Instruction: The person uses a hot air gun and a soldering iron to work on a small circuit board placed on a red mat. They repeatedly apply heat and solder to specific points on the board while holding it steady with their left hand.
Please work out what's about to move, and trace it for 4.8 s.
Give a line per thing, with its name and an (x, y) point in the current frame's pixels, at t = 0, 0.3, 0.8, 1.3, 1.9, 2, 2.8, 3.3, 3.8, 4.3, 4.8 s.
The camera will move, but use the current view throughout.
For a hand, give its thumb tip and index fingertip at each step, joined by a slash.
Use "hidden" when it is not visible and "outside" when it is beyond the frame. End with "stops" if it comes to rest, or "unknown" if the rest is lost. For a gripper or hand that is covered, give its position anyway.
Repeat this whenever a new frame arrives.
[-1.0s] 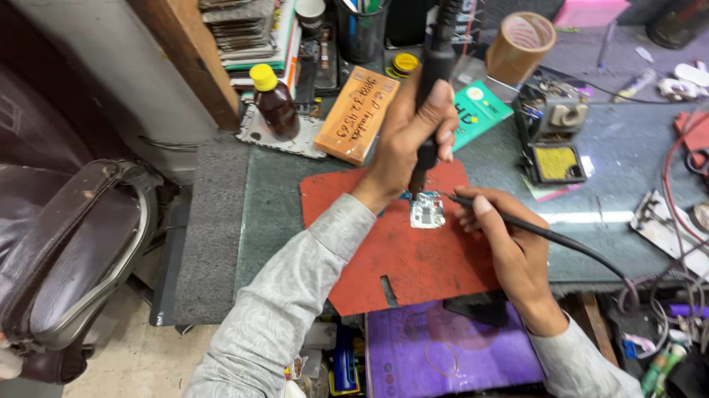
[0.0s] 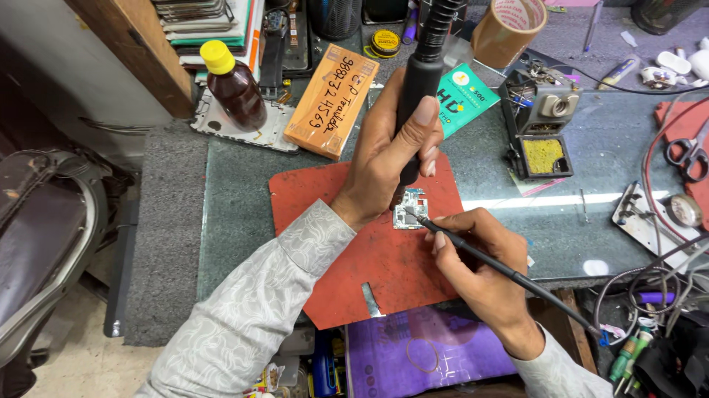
black soldering iron: (479, 255) (472, 256) (467, 264) (464, 265) stops
right hand: (439, 236)/(440, 227) (435, 234)/(443, 232) (426, 237)/(438, 236) (427, 240)/(436, 236) (429, 246)/(441, 249) (429, 247)/(442, 250) (428, 241)/(439, 242) (427, 241)/(437, 238) (430, 244)/(442, 247) stops

